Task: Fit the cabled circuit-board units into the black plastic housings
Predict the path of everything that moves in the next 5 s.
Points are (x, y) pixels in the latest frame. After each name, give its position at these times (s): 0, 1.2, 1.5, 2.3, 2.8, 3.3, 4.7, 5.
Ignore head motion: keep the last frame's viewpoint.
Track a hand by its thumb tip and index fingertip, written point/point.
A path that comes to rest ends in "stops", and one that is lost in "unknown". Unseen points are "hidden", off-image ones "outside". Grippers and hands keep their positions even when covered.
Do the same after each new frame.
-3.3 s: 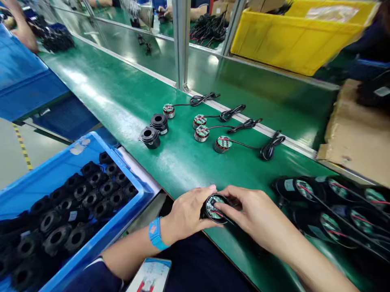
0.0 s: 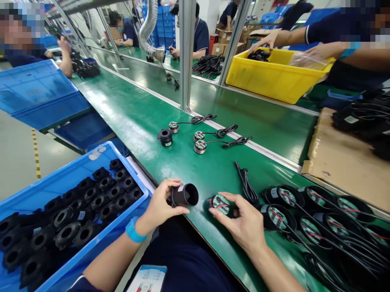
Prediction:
black plastic housing: (184, 195) (204, 210) (201, 214) (195, 195) (189, 189) (209, 203) (218, 195) (207, 194)
round circuit-board unit with cable: (219, 204) (205, 211) (200, 218) (196, 193) (190, 188) (209, 203) (224, 199) (208, 192)
left hand: (188, 211)/(179, 186) (205, 220)/(202, 194) (206, 215)/(205, 198) (203, 208)/(197, 187) (201, 206)/(190, 181) (221, 226)/(209, 192) outside/(229, 279) outside/(230, 273)
right hand: (212, 207)/(220, 196) (200, 216)/(211, 198) (197, 222)/(205, 207) (196, 212)/(199, 188) (245, 224)/(222, 219) (251, 237)/(230, 229) (206, 206)/(223, 178) (208, 206)/(215, 183)

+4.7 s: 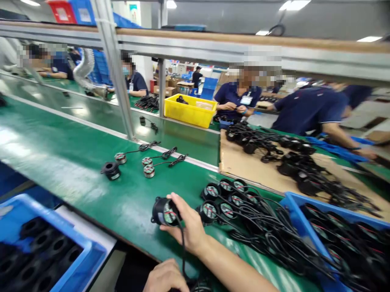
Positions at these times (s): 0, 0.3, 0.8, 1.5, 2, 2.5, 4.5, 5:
black plastic housing: (165, 212) (157, 214) (157, 214) (163, 216) (164, 210) (166, 211) (170, 209) (170, 211)
round circuit-board unit with cable: (170, 213) (158, 212) (157, 212) (164, 215) (164, 209) (166, 210) (170, 209) (170, 209)
left hand: outside/(187, 291) outside/(191, 287) (159, 248)/(152, 227) (170, 230)/(166, 217) (170, 226)/(168, 214) (171, 225)/(170, 215) (170, 222)/(171, 214) (172, 222)/(170, 219)
right hand: (159, 227)/(166, 194) (161, 226)/(161, 201) (181, 234)/(178, 207) (174, 220)/(174, 210) (170, 210)/(175, 216) (173, 210)/(175, 216) unknown

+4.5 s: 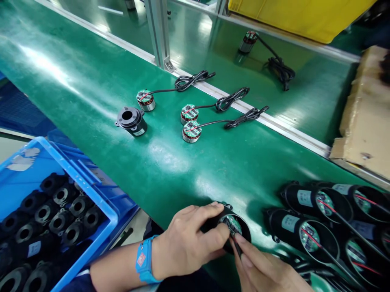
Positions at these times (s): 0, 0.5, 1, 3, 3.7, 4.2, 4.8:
black plastic housing: (232, 228) (229, 229) (232, 227) (234, 211) stops
round circuit-board unit with cable: (231, 227) (230, 226) (233, 227) (234, 210) (231, 210) (234, 209) (234, 209)
round circuit-board unit with cable: (247, 42) (247, 42) (247, 42) (186, 151) (183, 155) stops
left hand: (227, 246)/(228, 228) (231, 249)/(223, 232) (238, 249)/(231, 220) (210, 188)/(218, 156) (236, 239)/(232, 208) (237, 237)/(229, 210) (238, 234)/(224, 212)

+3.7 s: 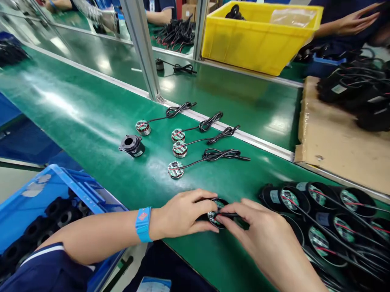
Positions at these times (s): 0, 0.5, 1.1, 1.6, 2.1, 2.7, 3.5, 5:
black plastic housing: (217, 213) (217, 212) (216, 211) (218, 211) (219, 213) (219, 215) (225, 211) (228, 207)
round circuit-board unit with cable: (216, 213) (217, 211) (217, 210) (218, 211) (219, 214) (218, 215) (224, 210) (227, 207)
left hand: (220, 236)/(217, 211) (220, 233)/(216, 213) (221, 231)/(211, 215) (222, 231)/(213, 214) (224, 233)/(218, 209) (226, 238)/(220, 210) (223, 231)/(216, 216) (225, 222)/(225, 208)
right hand: (224, 213)/(221, 214) (230, 212)/(223, 217) (232, 208)/(223, 205) (233, 217)/(224, 210) (232, 213)/(225, 208) (232, 222)/(230, 211) (235, 223)/(228, 217) (238, 209)/(230, 211)

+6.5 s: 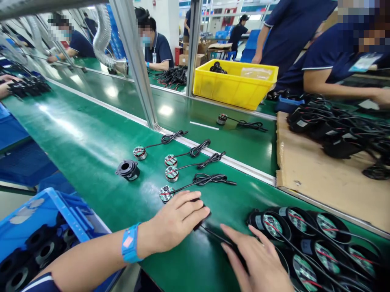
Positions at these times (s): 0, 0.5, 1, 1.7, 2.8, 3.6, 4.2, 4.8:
black plastic housing: (197, 217) (189, 205) (198, 220) (205, 235) (203, 221) (190, 267) (193, 268) (190, 262)
round circuit-board unit with cable: hidden hidden hidden (208, 236) hidden (192, 268) (193, 268) (191, 262)
round circuit-board unit with cable: (222, 119) (222, 119) (222, 119) (222, 119) (228, 135) (182, 169) stops
left hand: (195, 220)/(209, 211) (199, 222)/(209, 217) (194, 221)/(208, 215) (215, 260)/(211, 219) (210, 250)/(211, 228) outside/(193, 251) outside/(192, 271) (191, 268)/(198, 243)
right hand: (230, 245)/(221, 229) (231, 254)/(218, 239) (236, 260)/(231, 255) (226, 261)/(223, 239) (222, 134)/(225, 135) (212, 291)/(205, 273) (199, 273)/(198, 275) (193, 265)/(198, 259)

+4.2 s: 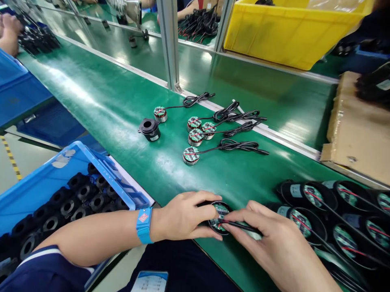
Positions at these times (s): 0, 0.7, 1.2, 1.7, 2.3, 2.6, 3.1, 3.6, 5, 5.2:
black plastic housing: (219, 217) (217, 212) (217, 214) (220, 215) (195, 188) (199, 189) (197, 192) (196, 189) (182, 191) (190, 193)
round circuit-board unit with cable: (219, 217) (218, 212) (217, 212) (221, 216) hidden hidden hidden hidden (206, 216) (211, 215)
left hand: (224, 245)/(216, 220) (217, 217)/(226, 198) (214, 214)/(223, 200) (230, 238)/(228, 199) (211, 213)/(221, 202) (218, 217)/(224, 208) (214, 214)/(224, 204) (211, 215)/(224, 205) (194, 211)/(195, 211) (192, 202)/(199, 202)
right hand: (229, 221)/(224, 223) (223, 214)/(226, 211) (227, 209)/(223, 202) unknown

